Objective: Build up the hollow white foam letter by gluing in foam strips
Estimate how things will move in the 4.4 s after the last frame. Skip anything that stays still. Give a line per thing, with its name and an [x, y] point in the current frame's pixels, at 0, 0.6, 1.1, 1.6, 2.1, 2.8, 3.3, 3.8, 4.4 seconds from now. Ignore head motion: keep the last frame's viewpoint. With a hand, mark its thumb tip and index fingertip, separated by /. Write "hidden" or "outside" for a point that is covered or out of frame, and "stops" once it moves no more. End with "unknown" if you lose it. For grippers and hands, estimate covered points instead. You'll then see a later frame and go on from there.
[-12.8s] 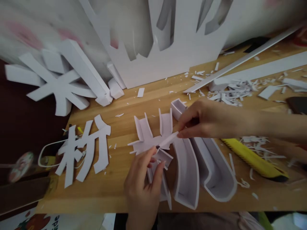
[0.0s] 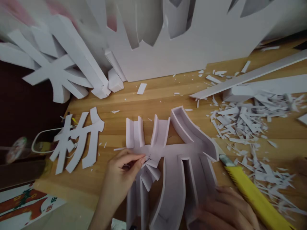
left hand: [145, 157]/[148, 157] [144, 158]/[149, 155] [143, 155]/[148, 155] [142, 157]/[147, 156] [143, 159]/[147, 158] [131, 161]/[139, 159] [125, 163]/[137, 159] [138, 170]/[136, 156] [138, 169]/[138, 158]

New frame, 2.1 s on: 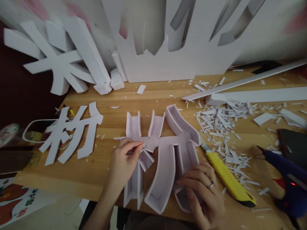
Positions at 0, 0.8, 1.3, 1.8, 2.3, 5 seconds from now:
left hand: [142, 145]/[145, 145] [134, 143]/[139, 143] [128, 146]/[138, 143] [138, 153]/[136, 141] [138, 152]/[138, 144] outside
right hand: [190, 187]/[180, 185] [223, 217]/[213, 216] unknown

